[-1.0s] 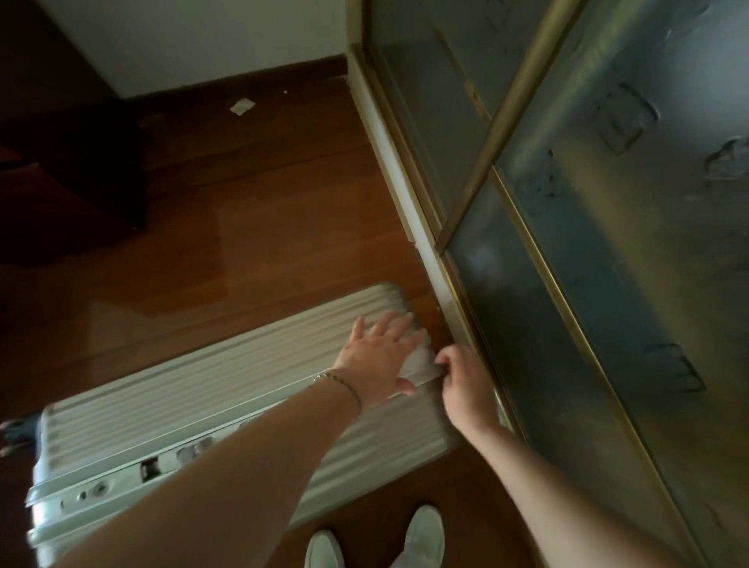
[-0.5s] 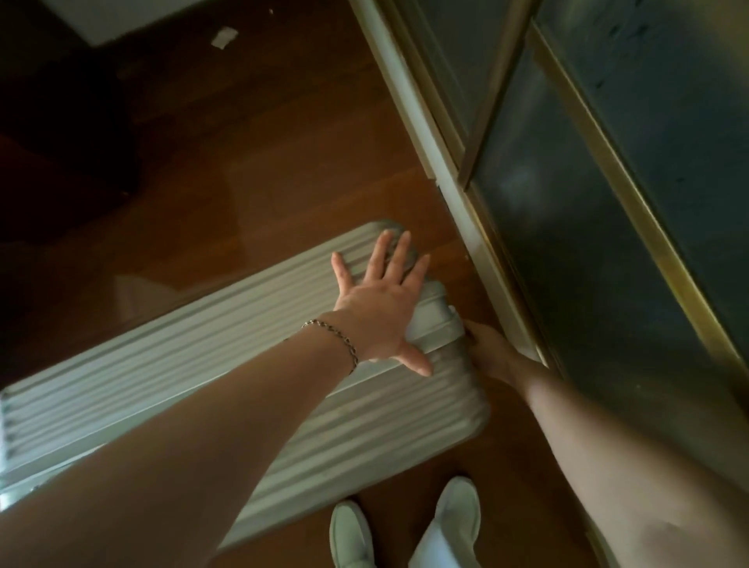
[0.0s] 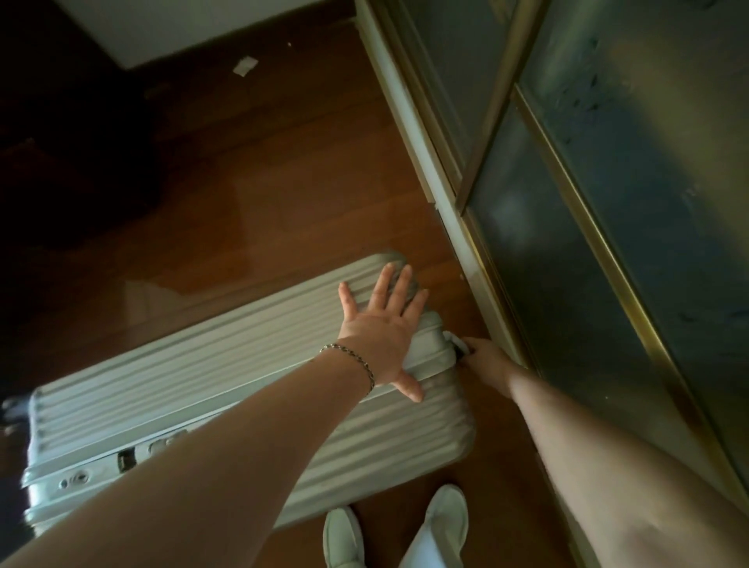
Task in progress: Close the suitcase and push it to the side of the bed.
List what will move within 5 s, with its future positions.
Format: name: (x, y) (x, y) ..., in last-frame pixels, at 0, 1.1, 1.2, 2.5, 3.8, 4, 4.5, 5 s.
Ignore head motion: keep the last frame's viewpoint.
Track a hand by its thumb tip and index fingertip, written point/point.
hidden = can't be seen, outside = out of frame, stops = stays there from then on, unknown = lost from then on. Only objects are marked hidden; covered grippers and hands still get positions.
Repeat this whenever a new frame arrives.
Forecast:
silver ribbed hard-shell suitcase: (246, 401) outside outside outside outside outside outside outside
left hand: (422, 395)/(424, 284) outside outside outside outside outside outside outside
right hand: (456, 364)/(443, 356) outside outside outside (51, 436)/(97, 200) (77, 294)/(113, 98) (93, 68)/outside outside

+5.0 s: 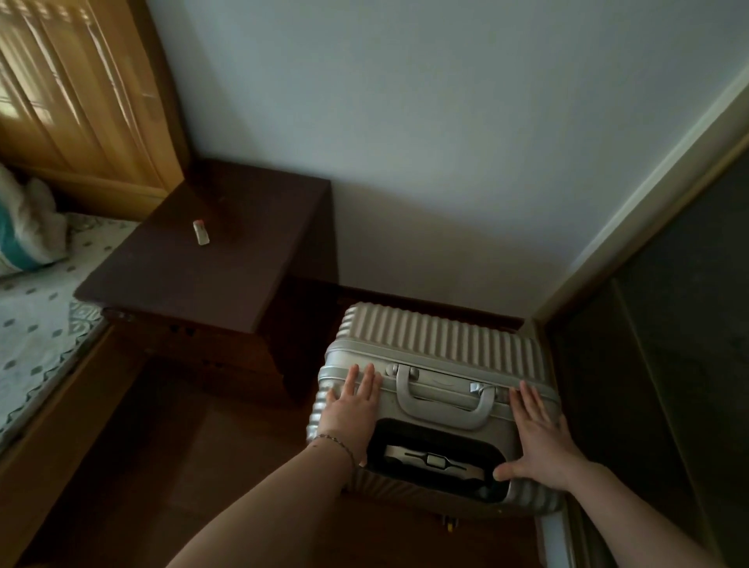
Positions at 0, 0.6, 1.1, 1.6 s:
silver ribbed hard-shell suitcase: (435, 408) (427, 296) (419, 251) (412, 235)
left hand: (359, 457)/(373, 368) (365, 330)/(376, 267) (363, 280)/(373, 226) (359, 262)/(367, 210)
right hand: (490, 475)/(513, 389) (467, 336)/(486, 281) (454, 283)/(470, 238) (444, 263)/(460, 221)

